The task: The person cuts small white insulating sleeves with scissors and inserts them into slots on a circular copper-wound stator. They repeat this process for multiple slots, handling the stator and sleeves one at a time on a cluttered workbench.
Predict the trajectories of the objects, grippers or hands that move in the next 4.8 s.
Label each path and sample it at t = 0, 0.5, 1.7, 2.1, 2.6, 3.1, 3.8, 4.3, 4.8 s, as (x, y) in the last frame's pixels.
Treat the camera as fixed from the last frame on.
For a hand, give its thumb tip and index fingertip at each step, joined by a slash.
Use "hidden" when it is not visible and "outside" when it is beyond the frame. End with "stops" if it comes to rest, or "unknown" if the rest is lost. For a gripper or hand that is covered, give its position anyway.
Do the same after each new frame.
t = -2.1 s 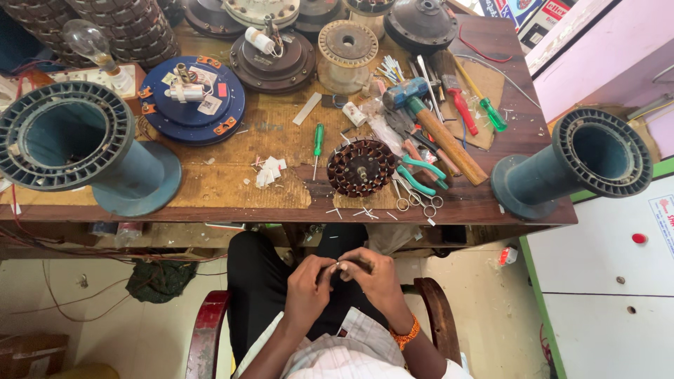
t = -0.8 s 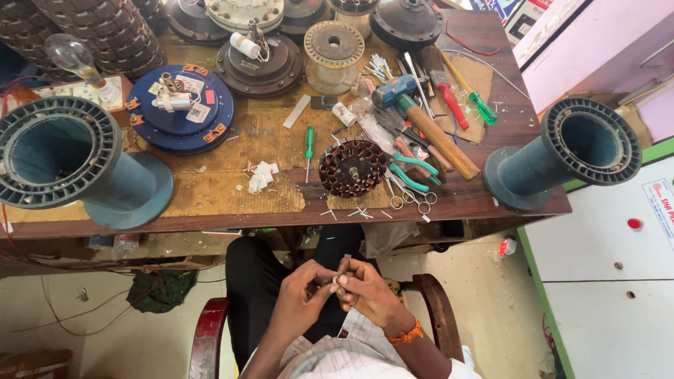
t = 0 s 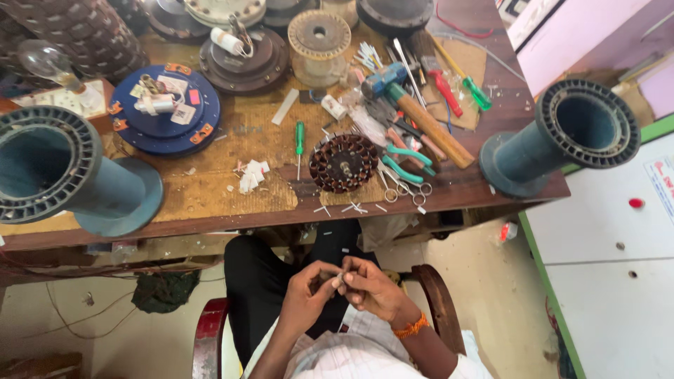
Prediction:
copper-wound stator: (343, 163) (343, 163) (343, 163) (352, 159) (358, 174) (365, 177) (357, 167) (351, 164) (356, 174)
small white insulating sleeve: (340, 277) (343, 284) (366, 267) (384, 265) (414, 213) (381, 189) (371, 177) (366, 174) (368, 169)
left hand: (339, 278)/(340, 276) (343, 288)/(342, 280) (342, 267)/(341, 260) (350, 145)/(336, 125) (361, 181)/(352, 154) (370, 187)/(364, 155) (357, 178)/(354, 147) (356, 172)/(354, 143) (357, 181)/(356, 152)
right hand: (348, 273)/(347, 274) (348, 280)/(353, 281) (371, 264)/(372, 263) (387, 266)/(389, 263) (416, 216)/(427, 209) (380, 185)/(384, 184) (369, 174)/(379, 175) (365, 171)/(375, 169) (374, 166)/(374, 165)

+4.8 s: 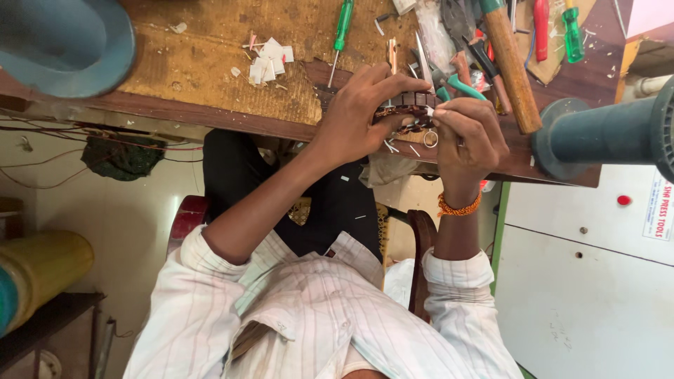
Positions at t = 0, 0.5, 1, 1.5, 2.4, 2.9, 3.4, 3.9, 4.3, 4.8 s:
copper-wound stator: (405, 108) (406, 109) (407, 108) (412, 111) (423, 111) (427, 110) (417, 125) (407, 142) (399, 143) (401, 147)
small white insulating sleeve: (430, 111) (424, 116) (422, 110) (430, 116) (439, 119) (434, 116) (420, 135) (412, 153) stops
left hand: (407, 119)/(424, 85) (411, 122)/(427, 86) (417, 123)/(423, 88) (419, 124)/(422, 93) (430, 128)/(433, 98) (424, 129)/(425, 97) (409, 145)/(414, 116) (410, 160)/(411, 124) (408, 157)/(403, 125) (406, 161)/(400, 131)
right hand: (436, 108)/(442, 110) (436, 116)/(436, 109) (438, 113)/(437, 108) (440, 117)/(446, 111) (448, 126)/(450, 120) (442, 127)/(440, 117) (426, 140)/(447, 121) (411, 157)/(429, 126) (409, 151)/(421, 125) (405, 152)/(419, 131)

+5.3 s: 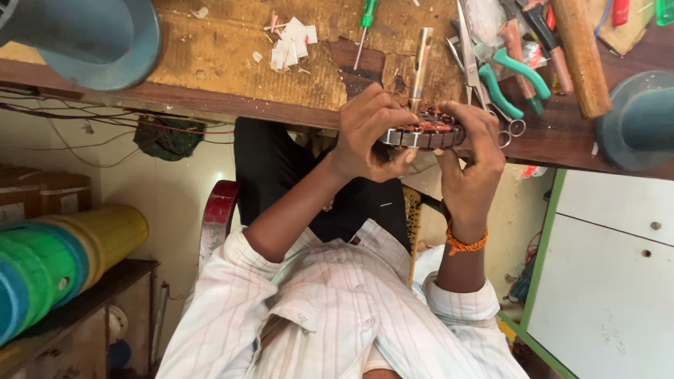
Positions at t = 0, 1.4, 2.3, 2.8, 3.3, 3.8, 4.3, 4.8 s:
copper-wound stator: (422, 133) (424, 98) (420, 101) (429, 94) (420, 79) stops
steel scissors: (471, 72) (471, 72) (471, 72) (471, 72) (476, 103) (473, 104) (487, 133) (483, 136)
left hand: (419, 147)/(411, 118) (420, 114)/(434, 65) (417, 117)/(442, 78) (432, 101)/(455, 34) (361, 9)/outside (296, 26)/(278, 13) (281, 37)/(272, 13) (294, 51)/(286, 35)
right hand: (437, 144)/(450, 103) (431, 124)/(443, 107) (446, 106)/(445, 111) (504, 135)/(499, 128) (476, 127)/(497, 110) (472, 125)/(492, 102) (495, 168)/(514, 141) (483, 165)/(507, 126)

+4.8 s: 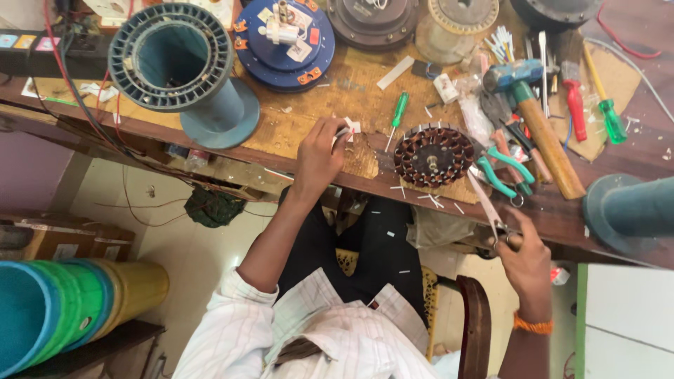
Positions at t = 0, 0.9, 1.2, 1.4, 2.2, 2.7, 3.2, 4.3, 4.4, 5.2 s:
steel scissors: (490, 211) (563, 231) (508, 227) (454, 226) (435, 250) (436, 248) (429, 248) (411, 268) stops
small white insulating sleeve: (343, 132) (336, 136) (386, 205) (399, 251) (395, 265) (401, 257) (407, 249) (400, 241) stops
left hand: (347, 135)/(343, 124) (350, 132)/(344, 126) (382, 203)/(381, 197) (393, 249)/(394, 245) (399, 266)/(396, 262) (395, 257)/(398, 249) (403, 250)/(405, 244) (398, 232)/(399, 231) stops
right hand: (494, 241)/(511, 209) (518, 264)/(516, 240) (462, 249)/(465, 230) (409, 253)/(419, 228) (399, 269)/(407, 264) (395, 256)/(406, 250) (411, 297)/(407, 261) (401, 330)/(390, 300) (402, 331)/(390, 299) (405, 322)/(393, 299)

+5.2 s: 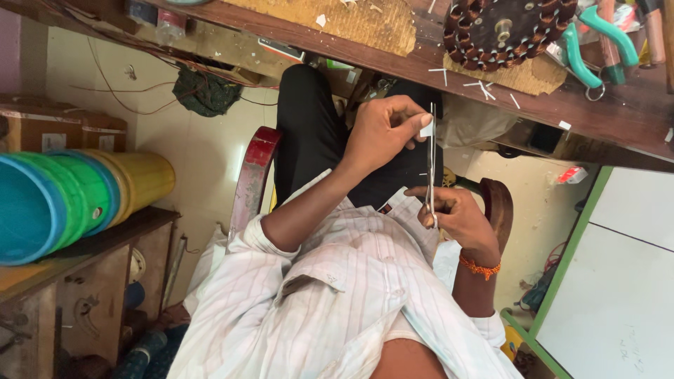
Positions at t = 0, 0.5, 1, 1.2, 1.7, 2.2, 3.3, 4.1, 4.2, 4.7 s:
steel scissors: (433, 163) (446, 156) (495, 154) (483, 141) (492, 147) (463, 127) (449, 157) stops
small white insulating sleeve: (427, 127) (431, 129) (417, 169) (418, 171) (426, 161) (426, 156) (445, 108) stops
left hand: (427, 117)/(426, 121) (431, 118)/(429, 123) (414, 171)/(418, 157) (417, 169)/(420, 163) (429, 161)/(429, 155) (422, 154)/(428, 151) (445, 100)/(443, 97) (442, 99)/(441, 99) stops
right hand: (421, 219)/(409, 196) (426, 212)/(418, 199) (431, 172)/(440, 145) (424, 169)/(428, 148) (427, 165)/(434, 155) (423, 151)/(429, 144) (432, 229)/(419, 193) (425, 225)/(418, 197) (426, 225)/(418, 196) (430, 225)/(421, 200)

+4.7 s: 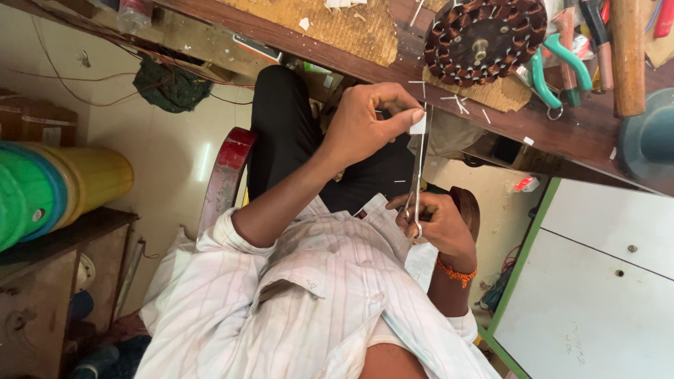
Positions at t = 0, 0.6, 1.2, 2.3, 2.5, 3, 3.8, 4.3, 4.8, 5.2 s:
steel scissors: (418, 168) (417, 169) (423, 164) (413, 175) (413, 175) (408, 176) (399, 185) (453, 166) (409, 156) (415, 167)
small white insulating sleeve: (418, 123) (418, 123) (420, 121) (416, 133) (414, 131) (410, 134) (367, 164) (373, 140) (379, 141) (399, 138)
left hand: (417, 115)/(414, 115) (419, 112)/(418, 114) (419, 110)/(416, 110) (414, 122)/(414, 124) (413, 122)/(411, 121) (408, 123)/(409, 124) (368, 157)/(367, 160) (376, 143)/(378, 146) (382, 143)/(384, 140) (396, 138)/(404, 136)
right hand: (403, 234)/(394, 209) (403, 237)/(393, 211) (401, 226)/(402, 213) (400, 250)/(385, 214) (404, 245)/(390, 212) (398, 242)/(396, 224) (376, 242)/(375, 205) (405, 199)/(408, 177) (387, 194)/(393, 171) (394, 203)/(403, 180)

